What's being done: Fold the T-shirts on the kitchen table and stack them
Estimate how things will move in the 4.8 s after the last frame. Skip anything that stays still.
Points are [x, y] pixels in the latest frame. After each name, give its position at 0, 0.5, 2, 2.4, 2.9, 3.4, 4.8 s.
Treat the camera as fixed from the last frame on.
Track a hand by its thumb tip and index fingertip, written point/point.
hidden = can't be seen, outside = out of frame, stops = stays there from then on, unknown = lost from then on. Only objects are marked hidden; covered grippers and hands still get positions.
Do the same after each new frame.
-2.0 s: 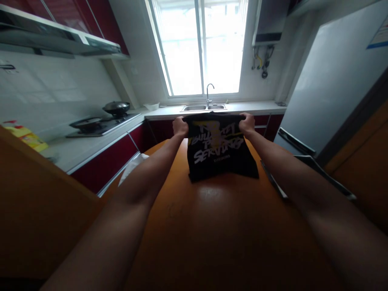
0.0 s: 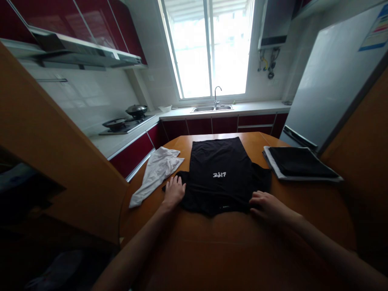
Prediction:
black T-shirt with white LIFE print: [219, 171] [220, 170] [222, 192] stops
left hand: [184, 184]/[182, 177] [217, 202]/[221, 191] [192, 196]/[192, 185] [190, 207]/[192, 194] [200, 178]/[197, 170] [202, 155]/[198, 152] [222, 153]/[220, 148]
right hand: [253, 207]/[251, 208] [254, 178]/[251, 173] [259, 195]/[257, 182] [266, 206]/[268, 194] [242, 175]/[247, 168] [237, 156]/[241, 152] [229, 151]/[231, 146]

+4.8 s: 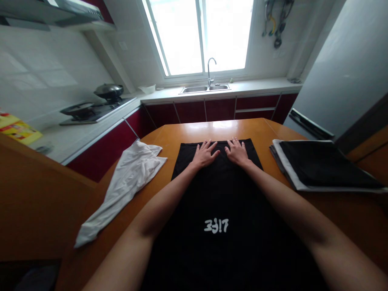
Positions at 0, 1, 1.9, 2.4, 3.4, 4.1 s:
left hand: [218, 151]/[215, 142] [219, 188]/[221, 172] [227, 289]/[236, 252] [214, 290]/[223, 254] [224, 207]/[223, 188] [188, 154]/[194, 152]
right hand: [226, 147]/[229, 140] [229, 184]/[228, 169] outside/[230, 253] outside/[253, 250] [231, 230]/[231, 205] [230, 230]/[230, 206]

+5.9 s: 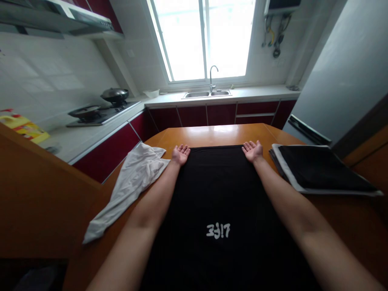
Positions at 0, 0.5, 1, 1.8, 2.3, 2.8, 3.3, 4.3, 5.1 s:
left hand: [180, 146]/[186, 143] [172, 150]/[177, 145] [180, 172]/[190, 171] [126, 250]/[126, 241] [123, 250]/[126, 243] [127, 251]/[122, 252] [129, 254]/[123, 255] [163, 218]/[165, 213] [170, 220]/[173, 216]
right hand: [255, 142]/[246, 139] [256, 147]/[248, 144] [245, 172]/[232, 172] outside outside outside outside outside/[188, 284] [182, 266]/[172, 258]

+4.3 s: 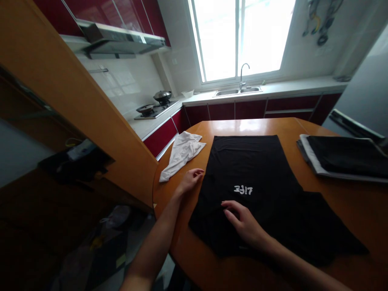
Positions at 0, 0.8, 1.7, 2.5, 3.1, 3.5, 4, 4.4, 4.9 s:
left hand: [204, 173]/[205, 172] [209, 176]/[210, 175] [199, 226]/[199, 210] [193, 219]/[194, 214] [201, 195]/[201, 195] [201, 195]/[202, 198] [205, 175]/[204, 174] [207, 175]/[203, 177] [207, 176]/[205, 177]
right hand: [226, 211]/[222, 205] [219, 192]/[214, 186] [204, 178]/[206, 177] [210, 178]/[211, 175] [212, 177]/[214, 177] [213, 181]/[215, 178] [213, 180]/[215, 178] [210, 185]/[210, 183] [224, 200]/[225, 193]

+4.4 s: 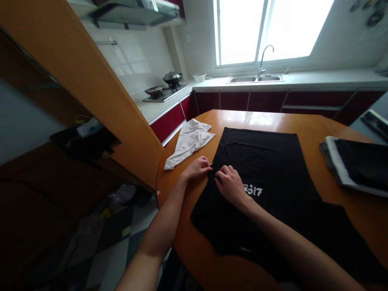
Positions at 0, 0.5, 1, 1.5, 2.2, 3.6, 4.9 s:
left hand: [214, 169]/[209, 170] [214, 170]/[211, 170] [215, 170]/[213, 170] [217, 170]/[220, 172] [216, 191]/[221, 177] [209, 213]/[214, 194] [220, 175]/[224, 165]
right hand: [217, 180]/[217, 178] [230, 198]/[231, 190] [228, 190]/[223, 178] [235, 196]/[228, 185] [237, 197]/[229, 188] [220, 205]/[217, 189] [219, 205]/[217, 187]

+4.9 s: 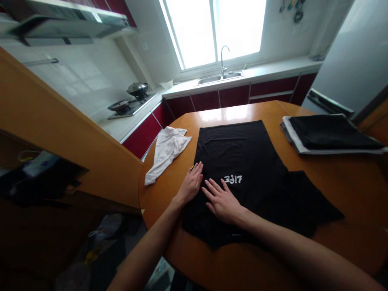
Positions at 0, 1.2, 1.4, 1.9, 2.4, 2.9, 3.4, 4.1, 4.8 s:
left hand: [202, 175]/[204, 165] [195, 177]/[199, 166] [197, 178]/[202, 167] [214, 189]/[215, 173] [212, 188]/[215, 175] [253, 176]/[252, 170] [267, 187]/[268, 178] [269, 179]/[277, 176] [279, 186]/[282, 170]
right hand: [205, 204]/[201, 188] [206, 204]/[201, 189] [207, 194]/[202, 184] [317, 174]/[313, 168] [311, 194]/[321, 193] [291, 181]/[291, 175] [283, 160]/[278, 159] [294, 155]/[286, 154] [289, 159]/[282, 156]

